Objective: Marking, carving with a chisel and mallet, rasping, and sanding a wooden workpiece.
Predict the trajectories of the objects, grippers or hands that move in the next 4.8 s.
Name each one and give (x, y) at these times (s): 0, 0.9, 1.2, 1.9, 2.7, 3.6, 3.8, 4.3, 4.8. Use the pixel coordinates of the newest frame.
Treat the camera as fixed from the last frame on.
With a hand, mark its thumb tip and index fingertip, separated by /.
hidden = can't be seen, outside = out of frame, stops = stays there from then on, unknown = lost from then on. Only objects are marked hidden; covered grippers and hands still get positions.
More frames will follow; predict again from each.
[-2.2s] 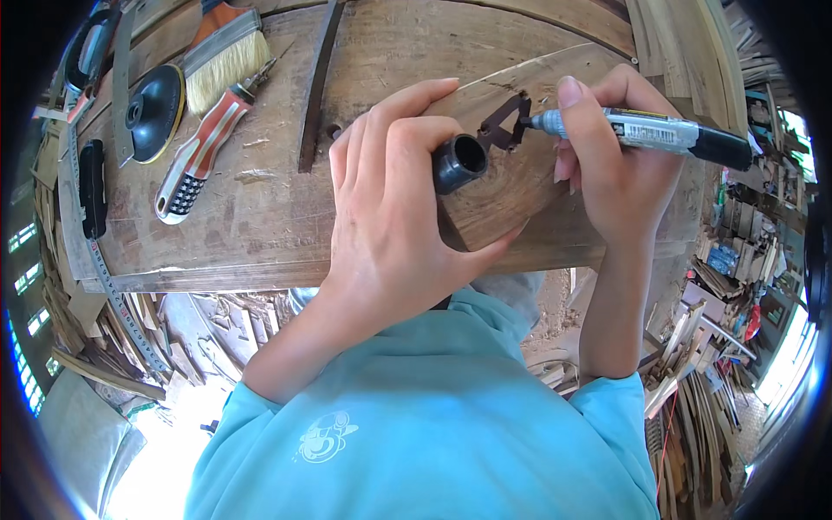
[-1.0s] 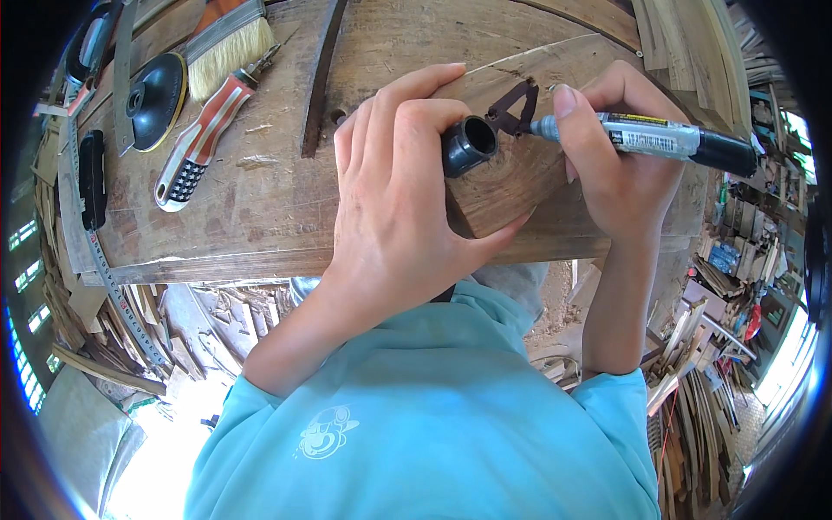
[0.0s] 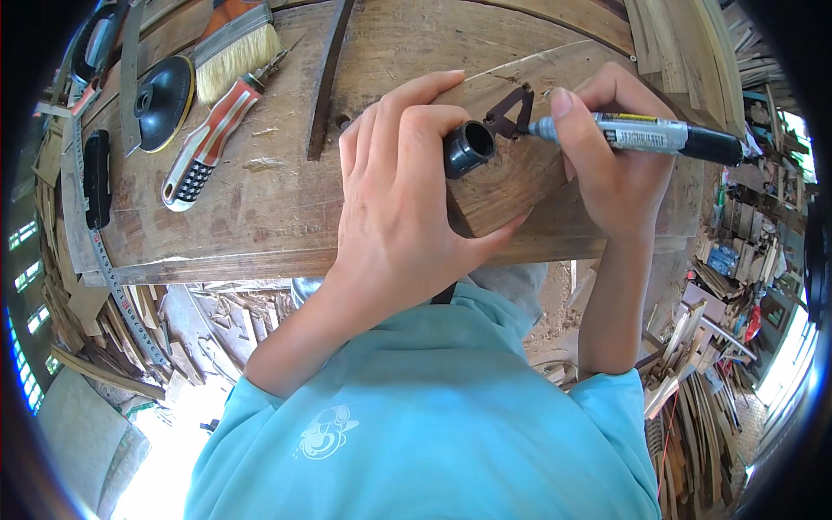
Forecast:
black and grey marker pen: (637, 134) (641, 115) (641, 111) (643, 120) (641, 129) (642, 114) (654, 131) (652, 165) (644, 171)
black marker cap: (467, 148) (475, 152) (478, 150) (483, 150) (482, 151) (473, 150) (456, 152) (412, 220) (483, 154)
wooden block with black marking: (536, 129) (532, 128) (533, 125) (534, 126) (534, 126) (535, 125) (529, 122) (535, 107) (535, 106)
left hand: (493, 206)/(461, 119) (494, 206)/(462, 120) (496, 208)/(463, 122) (499, 209)/(465, 123) (498, 208)/(466, 125) (499, 208)/(468, 124) (502, 210)/(469, 123) (494, 271)/(432, 190) (523, 229)/(488, 125)
right hand: (547, 93)/(567, 118) (542, 76)/(558, 88) (545, 73)/(559, 82) (546, 78)/(557, 88) (544, 90)/(556, 96) (552, 69)/(561, 86) (567, 86)/(574, 104) (587, 126)/(592, 137) (562, 131)/(577, 141)

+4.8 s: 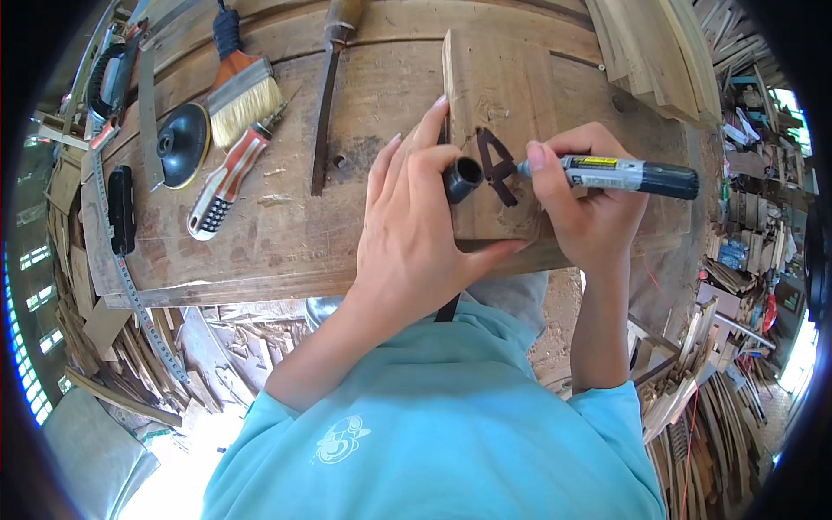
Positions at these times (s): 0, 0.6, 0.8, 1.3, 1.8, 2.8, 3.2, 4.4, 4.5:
black and grey marker pen: (607, 173) (611, 180) (611, 185) (612, 191) (610, 174) (609, 174) (610, 176) (595, 154) (593, 160)
right hand: (526, 148)/(542, 155) (532, 151)/(545, 161) (532, 161)/(544, 171) (532, 167)/(545, 179) (532, 151)/(544, 164) (526, 157)/(539, 168) (529, 156)/(543, 171) (524, 145)/(539, 161) (523, 155)/(537, 168)

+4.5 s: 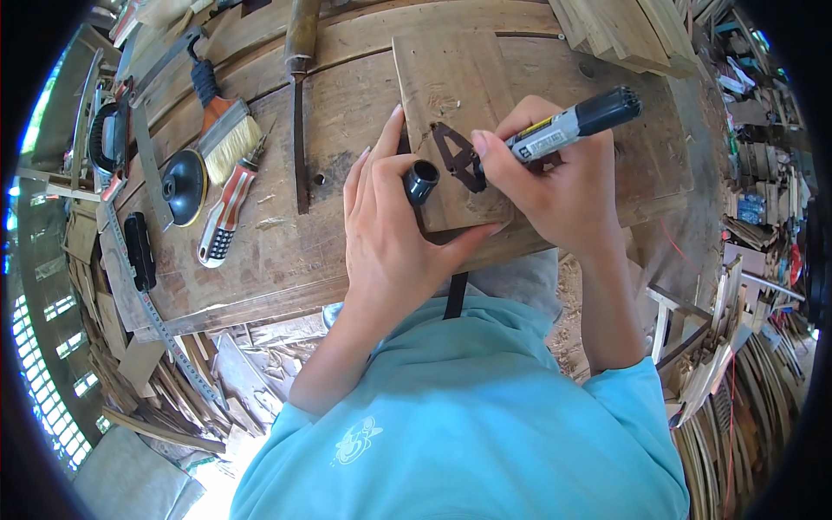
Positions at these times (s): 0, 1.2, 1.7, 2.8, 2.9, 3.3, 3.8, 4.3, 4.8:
black and grey marker pen: (555, 131) (552, 130) (546, 127) (551, 125) (551, 128) (549, 140) (549, 141) (587, 119) (606, 186)
black marker cap: (420, 181) (415, 179) (418, 178) (420, 180) (421, 180) (420, 179) (420, 179) (408, 179) (442, 237)
left hand: (484, 228)/(421, 163) (483, 225)/(416, 160) (483, 224)/(416, 162) (484, 225)/(419, 160) (483, 225)/(420, 160) (484, 226)/(420, 160) (485, 225)/(417, 161) (482, 225)/(417, 163) (430, 238)/(432, 232)
right hand: (482, 142)/(500, 152) (478, 140)/(496, 150) (475, 138)/(495, 147) (479, 138)/(497, 150) (480, 138)/(499, 152) (479, 149)/(498, 157) (479, 148)/(499, 157) (498, 120)/(514, 132) (585, 156)/(528, 172)

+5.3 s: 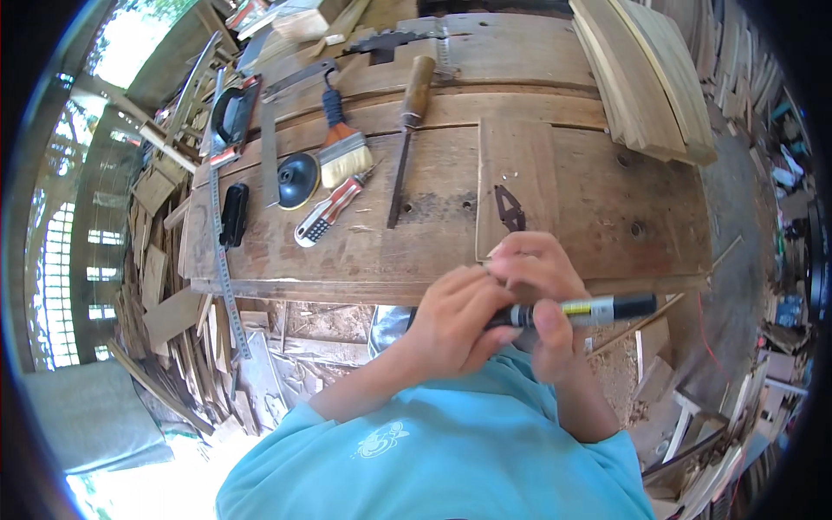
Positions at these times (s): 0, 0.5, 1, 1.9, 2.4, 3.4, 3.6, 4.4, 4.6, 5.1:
black and grey marker pen: (582, 312) (562, 407) (458, 330) (264, 204) stops
black marker cap: (507, 316) (488, 410) (416, 368) (268, 230) stops
wooden block with black marking: (517, 187) (517, 187) (517, 187) (517, 187) (517, 187) (472, 202) (476, 207) (532, 176) (556, 175) (559, 176)
wooden-handled chisel: (408, 134) (408, 134) (408, 134) (447, 111) (640, 243) (624, 251) (614, 217) (562, 147) (577, 155) (652, 234)
left hand: (522, 337)/(512, 301) (490, 412)/(519, 367) (388, 364)/(432, 351) (267, 231)/(249, 228) (503, 264)/(500, 133) (444, 294)/(427, 137) (443, 286)/(440, 146) (515, 256)/(552, 100) (540, 256)/(579, 100) (582, 298)/(544, 134)
right hand: (541, 299)/(496, 271) (492, 396)/(451, 407) (399, 355)/(386, 352) (482, 77)/(464, 62) (659, 285)/(679, 253) (721, 281)/(702, 264) (702, 260)/(683, 239) (623, 209)/(610, 194) (638, 216)/(623, 200) (728, 310)/(714, 283)

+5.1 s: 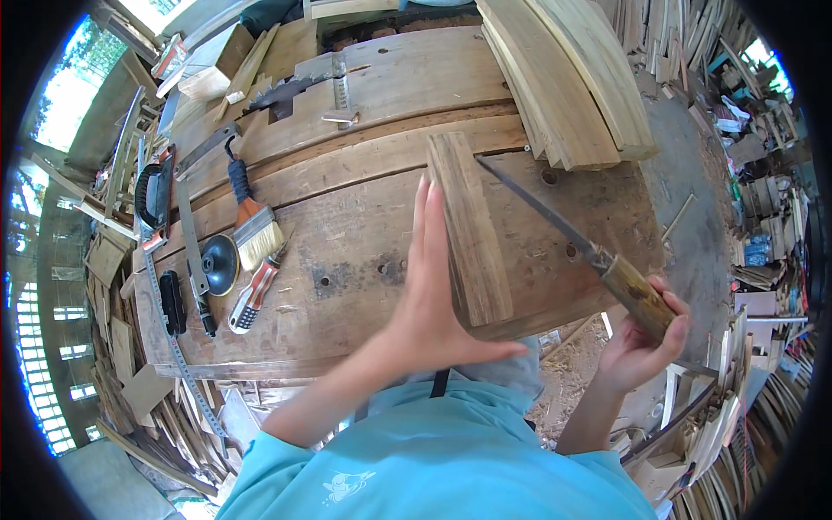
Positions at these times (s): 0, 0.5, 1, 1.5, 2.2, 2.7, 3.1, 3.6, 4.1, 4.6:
wooden block with black marking: (468, 227) (422, 228) (313, 233) (338, 189) (372, 193) (370, 186) (370, 180) (371, 189) (383, 201) (401, 229)
wooden-handled chisel: (589, 251) (590, 235) (547, 231) (580, 196) (598, 168) (576, 135) (604, 173) (584, 141) (581, 166) (534, 227)
left hand: (516, 344)/(441, 191) (445, 312)/(388, 230) (306, 287)/(265, 229) (326, 180)/(317, 136) (389, 146)/(364, 127) (438, 134)/(409, 117) (429, 115)/(404, 101) (439, 138)/(413, 121) (439, 133)/(408, 132) (454, 162)/(413, 160)
right hand: (684, 318)/(665, 291) (703, 318)/(685, 278) (734, 270)/(686, 215) unknown

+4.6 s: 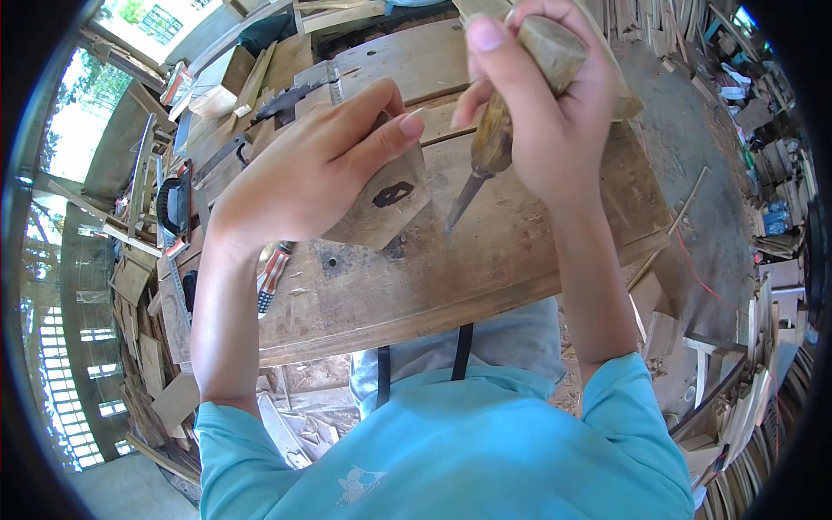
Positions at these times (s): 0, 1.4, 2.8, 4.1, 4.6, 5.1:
wooden-handled chisel: (487, 159) (528, 86) (517, 99) (468, 121) (482, 120) (517, 105)
left hand: (417, 120)/(390, 130) (408, 117)/(394, 121) (389, 132)/(403, 110) (374, 135)/(403, 102) (373, 133)/(398, 102) (371, 139)/(398, 108)

